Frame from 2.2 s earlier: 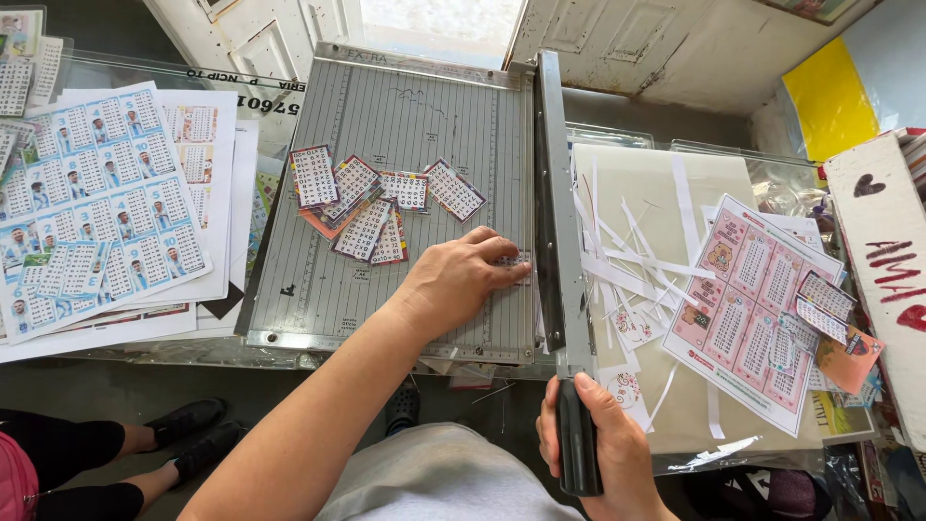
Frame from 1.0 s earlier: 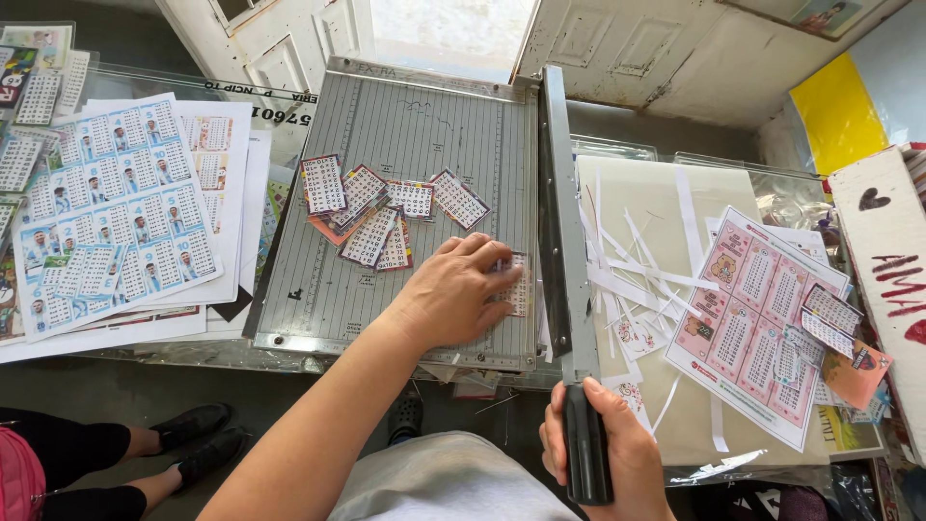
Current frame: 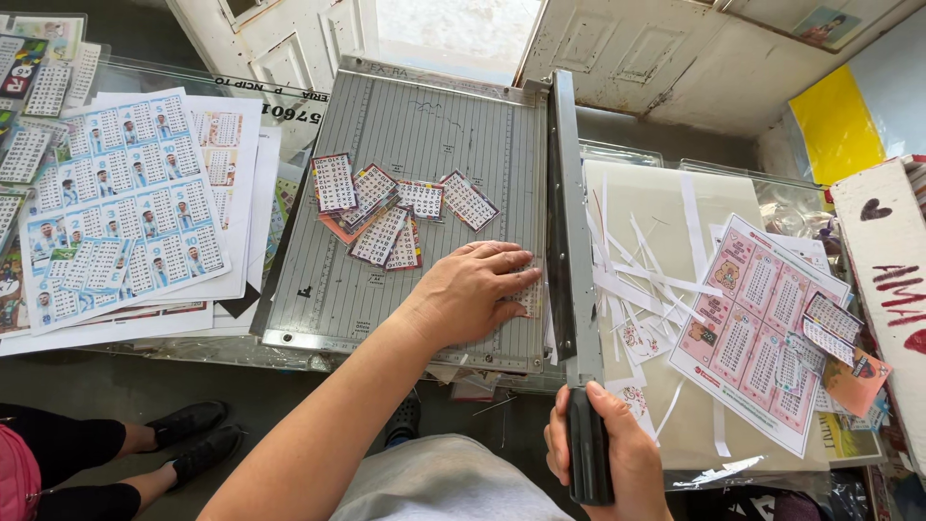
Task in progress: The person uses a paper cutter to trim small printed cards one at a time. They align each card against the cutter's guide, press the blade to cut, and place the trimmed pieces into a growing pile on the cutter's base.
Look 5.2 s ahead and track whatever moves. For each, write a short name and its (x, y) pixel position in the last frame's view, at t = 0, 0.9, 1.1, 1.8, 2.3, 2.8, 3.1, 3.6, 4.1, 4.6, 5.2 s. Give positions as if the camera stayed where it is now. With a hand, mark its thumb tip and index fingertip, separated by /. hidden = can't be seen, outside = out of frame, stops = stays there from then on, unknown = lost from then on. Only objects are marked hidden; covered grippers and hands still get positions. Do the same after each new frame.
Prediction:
paper cutter blade arm with black handle: (576, 292) (567, 290) (564, 290) (562, 285) (562, 285) (562, 285) (567, 296) (603, 289) (591, 294) (581, 293) (581, 294)
small printed number card: (530, 297) (528, 294) (528, 289) (471, 234) (451, 213) (459, 214) stops
small printed number card: (333, 182) (333, 182) (333, 182) (333, 182) (326, 182) (338, 177) (466, 259) (506, 289) (526, 281) stops
left hand: (530, 310)/(539, 274) (529, 310)/(539, 276) (521, 306)/(538, 273) (362, 210)/(340, 185) (346, 204)/(329, 178) (317, 172)/(291, 152) (442, 241)/(455, 229) (510, 300)/(498, 289) (529, 319)/(529, 268) (530, 313)/(540, 263) (532, 314)/(538, 264)
right hand: (593, 385)/(559, 410) (573, 392)/(541, 412) (571, 390)/(539, 409) (568, 357)/(583, 327) (460, 275)/(462, 228) (609, 330)/(605, 312) (590, 394)/(539, 408) (650, 389)/(589, 401) (617, 392)/(565, 411) (601, 397)/(556, 413) (602, 397)/(557, 415)

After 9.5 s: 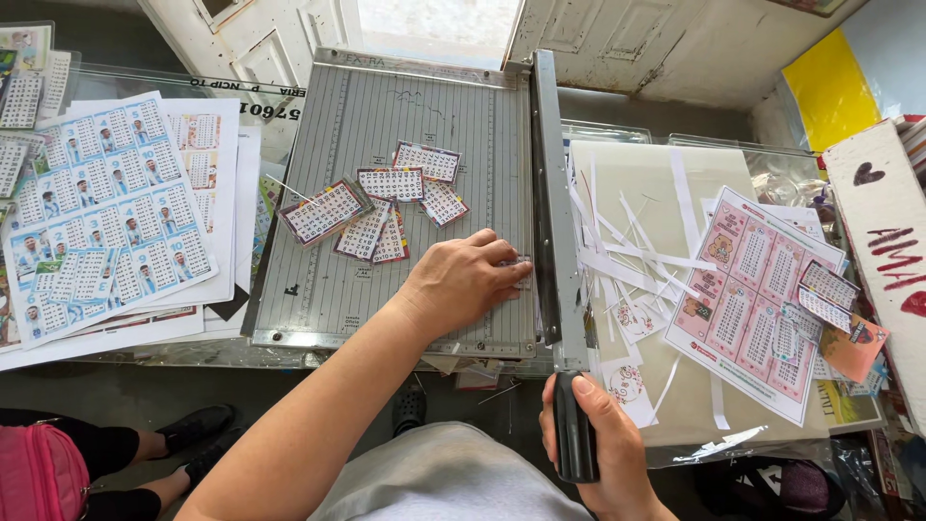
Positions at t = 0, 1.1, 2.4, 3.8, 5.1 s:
left hand: (519, 291)/(527, 271) (523, 284)/(492, 264) (523, 301)/(525, 261) (524, 302)/(523, 263) (521, 299)/(523, 251)

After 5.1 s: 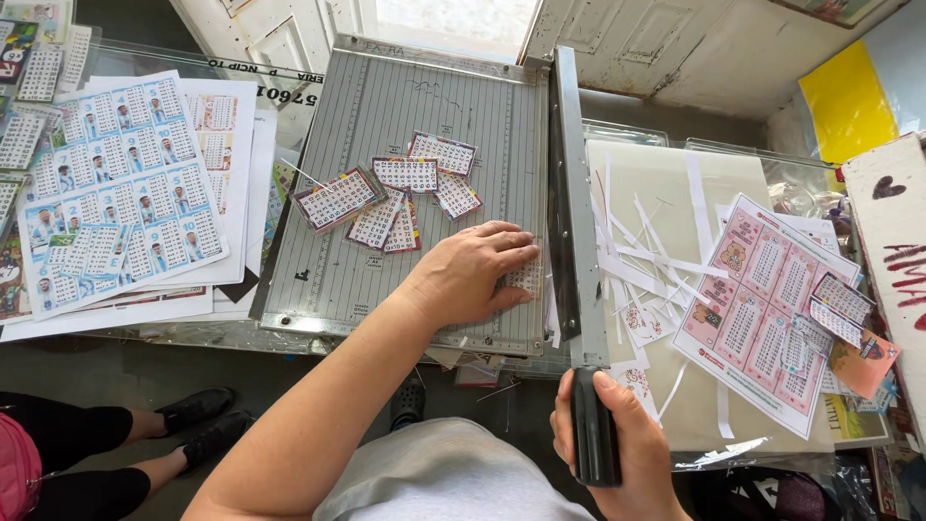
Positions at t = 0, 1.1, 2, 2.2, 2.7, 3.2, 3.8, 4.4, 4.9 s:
left hand: (533, 296)/(538, 248) (538, 299)/(541, 254) (536, 303)/(540, 252) (537, 305)/(541, 255) (537, 288)/(509, 244) (530, 286)/(518, 269) (519, 283)/(527, 267) (529, 285)/(533, 264) (531, 286)/(536, 267)
right hand: (598, 376)/(556, 393) (594, 378)/(553, 393) (573, 385)/(542, 397) (585, 383)/(551, 395) (599, 378)/(557, 393) (590, 379)/(552, 394) stops

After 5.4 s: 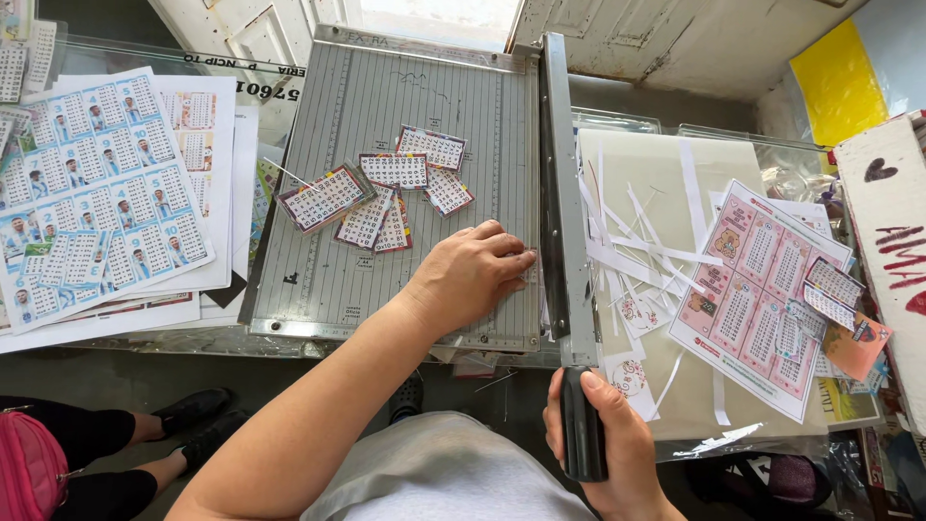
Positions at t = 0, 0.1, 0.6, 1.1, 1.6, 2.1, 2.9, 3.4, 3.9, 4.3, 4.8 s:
paper cutter blade arm with black handle: (569, 263) (569, 265) (567, 265) (560, 264) (560, 265) (560, 269) (559, 265) (564, 267) (589, 269) (579, 269) (573, 267)
small printed number card: (525, 269) (525, 270) (525, 269) (521, 269) (524, 267) (456, 198) (433, 172) stops
small printed number card: (323, 198) (323, 198) (323, 198) (323, 198) (323, 198) (323, 198) (344, 206) (410, 245) (504, 284) (520, 273) (521, 272)
left hand: (525, 280)/(533, 260) (526, 281)/(532, 261) (521, 279)/(531, 262) (522, 282)/(532, 262) (527, 280)/(537, 257) (458, 197)/(470, 176) (350, 217)/(322, 172) (405, 201)/(409, 210) (511, 306)/(513, 287) (526, 289)/(515, 283) (523, 289)/(520, 278)
right hand: (586, 376)/(548, 390) (585, 377)/(548, 390) (582, 378)/(545, 391) (574, 380)/(542, 390) (565, 373)/(532, 386) (568, 376)/(534, 388) (570, 375)/(535, 387) (574, 378)/(538, 390) (624, 366)/(574, 390) (603, 371)/(559, 391) (590, 375)/(550, 392)

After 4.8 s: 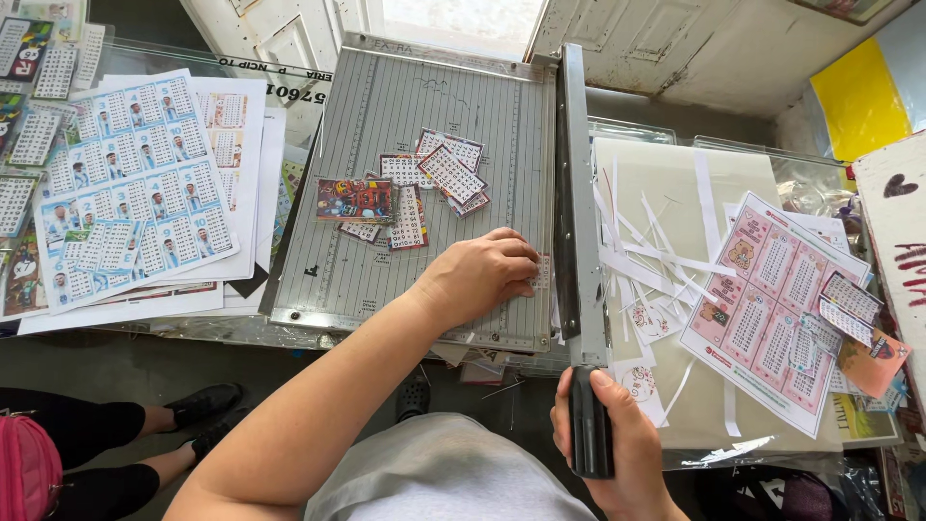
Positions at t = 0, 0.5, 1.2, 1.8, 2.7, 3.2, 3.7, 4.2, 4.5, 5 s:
left hand: (534, 289)/(531, 279) (528, 287)/(545, 271) (531, 286)/(541, 277) (533, 273)/(516, 268) (526, 295)/(534, 253) (532, 302)/(538, 251) (534, 302)/(541, 250) (535, 303)/(548, 251) (533, 298)/(546, 259) (535, 300)/(547, 259)
right hand: (598, 374)/(557, 390) (597, 374)/(557, 388) (592, 376)/(554, 390) (621, 366)/(577, 388) (603, 374)/(563, 392) stops

